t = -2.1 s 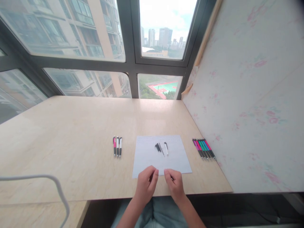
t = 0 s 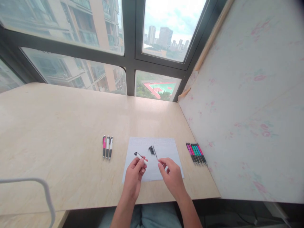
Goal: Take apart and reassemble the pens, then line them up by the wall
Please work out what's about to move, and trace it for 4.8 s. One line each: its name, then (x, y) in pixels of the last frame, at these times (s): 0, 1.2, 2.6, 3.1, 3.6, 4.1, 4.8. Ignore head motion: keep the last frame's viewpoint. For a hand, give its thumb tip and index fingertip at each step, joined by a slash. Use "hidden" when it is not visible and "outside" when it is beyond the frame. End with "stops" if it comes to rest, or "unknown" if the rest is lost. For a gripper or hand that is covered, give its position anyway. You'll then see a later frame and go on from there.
white pen barrel with black clip: (140, 156) (140, 157) (139, 158) (138, 158) (133, 157) (137, 158) (142, 159)
thin black ink refill: (155, 152) (155, 152) (155, 153) (158, 153) (153, 163) stops
left hand: (144, 159)/(145, 159) (142, 158)/(143, 157) (139, 159)/(140, 158) (140, 160)/(140, 159) (134, 158)/(135, 157) (139, 159)/(140, 157) (144, 161)/(146, 159)
right hand: (160, 165)/(157, 163) (150, 161)/(149, 161) (159, 160)/(158, 161) (162, 158)/(161, 161) (160, 166)/(159, 166) (160, 165)/(158, 167) (158, 164)/(159, 172)

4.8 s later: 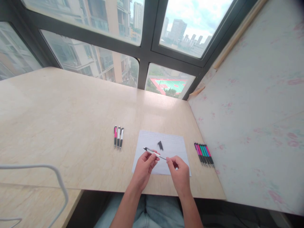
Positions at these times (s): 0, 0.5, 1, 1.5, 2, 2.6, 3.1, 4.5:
white pen barrel with black clip: (152, 152) (152, 152) (148, 151) (146, 150) (145, 149) (143, 149) (149, 151) (153, 153)
thin black ink refill: (163, 158) (162, 158) (160, 156) (157, 152) (156, 152) (155, 152) hidden hidden
slim black pen tube: (161, 146) (161, 146) (161, 146) (162, 146) (169, 147) (168, 154) (161, 154) (165, 157)
left hand: (156, 154)/(156, 152) (156, 155)/(157, 152) (151, 152)/(152, 151) (150, 151)/(150, 150) (149, 151)/(149, 150) (147, 150)/(147, 149) (153, 153)/(152, 151) (156, 156)/(156, 153)
right hand: (168, 158)/(169, 167) (166, 160)/(166, 165) (169, 156)/(165, 161) (164, 151)/(164, 151) (172, 153)/(172, 154) (174, 157)/(173, 155) (168, 156)/(166, 155) (172, 155)/(168, 166)

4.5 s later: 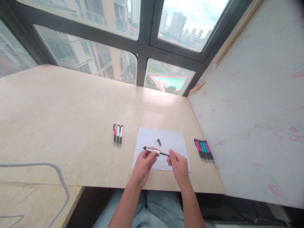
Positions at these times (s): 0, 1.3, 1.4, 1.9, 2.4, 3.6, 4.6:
white pen barrel with black clip: (152, 150) (153, 150) (152, 150) (147, 150) (145, 148) stops
slim black pen tube: (164, 154) (164, 153) (163, 153) (158, 152) (157, 150) (155, 148) (155, 147)
left hand: (156, 152)/(156, 150) (157, 153)/(157, 150) (156, 153)/(156, 150) (151, 152)/(150, 149) (149, 148)/(149, 147) (148, 148)/(146, 146) (147, 147)/(146, 146)
right hand: (171, 151)/(167, 162) (168, 151)/(168, 163) (168, 151)/(166, 163) (163, 153)/(161, 150) (164, 145)/(164, 144) (164, 146)/(159, 139) (164, 142)/(162, 143)

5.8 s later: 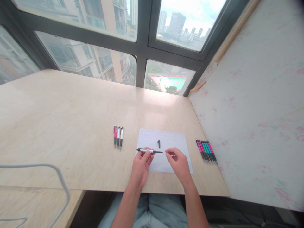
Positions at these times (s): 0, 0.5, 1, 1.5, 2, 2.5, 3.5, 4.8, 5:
slim black pen tube: (158, 152) (155, 150) (158, 152) (161, 155) (161, 155) (163, 154) (171, 151) (168, 144) (168, 144)
small metal spring: (164, 152) (163, 149) (163, 146) (163, 146) (163, 146) (163, 146) (163, 146) (165, 149) (166, 149)
right hand: (168, 153)/(166, 153) (169, 147)/(167, 146) (164, 149)/(161, 160) (165, 154)/(162, 159) (165, 154)/(164, 161) (163, 157)/(162, 152) (173, 154)/(173, 152) (167, 148)/(165, 149) (169, 151)/(168, 151)

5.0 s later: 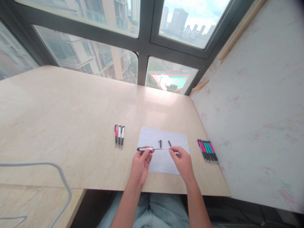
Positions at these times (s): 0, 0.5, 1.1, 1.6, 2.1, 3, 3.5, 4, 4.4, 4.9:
slim black pen tube: (170, 144) (170, 144) (170, 144) (170, 144) (170, 144) (170, 144) (170, 150) (169, 151) (162, 152) (161, 151)
small metal spring: (168, 149) (166, 150) (167, 150) (165, 153) (163, 153) (163, 150) (162, 150) (163, 151) hidden hidden
right hand: (171, 151)/(169, 151) (169, 151)/(167, 152) (171, 151)/(169, 151) (167, 152)/(165, 153) (166, 153)/(164, 153) (174, 148)/(173, 146) (174, 152)/(173, 151) (174, 152)/(172, 151) (166, 153)/(164, 152) (164, 151)/(164, 153)

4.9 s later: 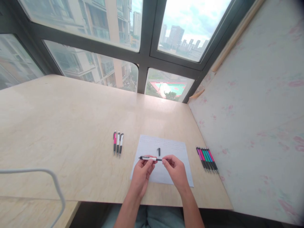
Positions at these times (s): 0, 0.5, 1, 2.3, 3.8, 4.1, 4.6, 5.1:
white pen barrel with black clip: (148, 158) (149, 158) (149, 158) (150, 160) (144, 157) (147, 158) (145, 158) (142, 158)
black rubber pen grip: (159, 152) (159, 152) (159, 152) (159, 152) (167, 160) (162, 161) (158, 159) (154, 159)
silver pen tip cone: (158, 149) (158, 149) (158, 149) (158, 149) (158, 149) (158, 149) (158, 149) (161, 159)
right hand: (163, 160)/(162, 162) (166, 159)/(163, 157) (164, 160)/(163, 161) (164, 163)/(164, 169) (171, 161)/(169, 160) (166, 162)/(165, 161) (167, 154)/(164, 155) (164, 157)/(162, 157)

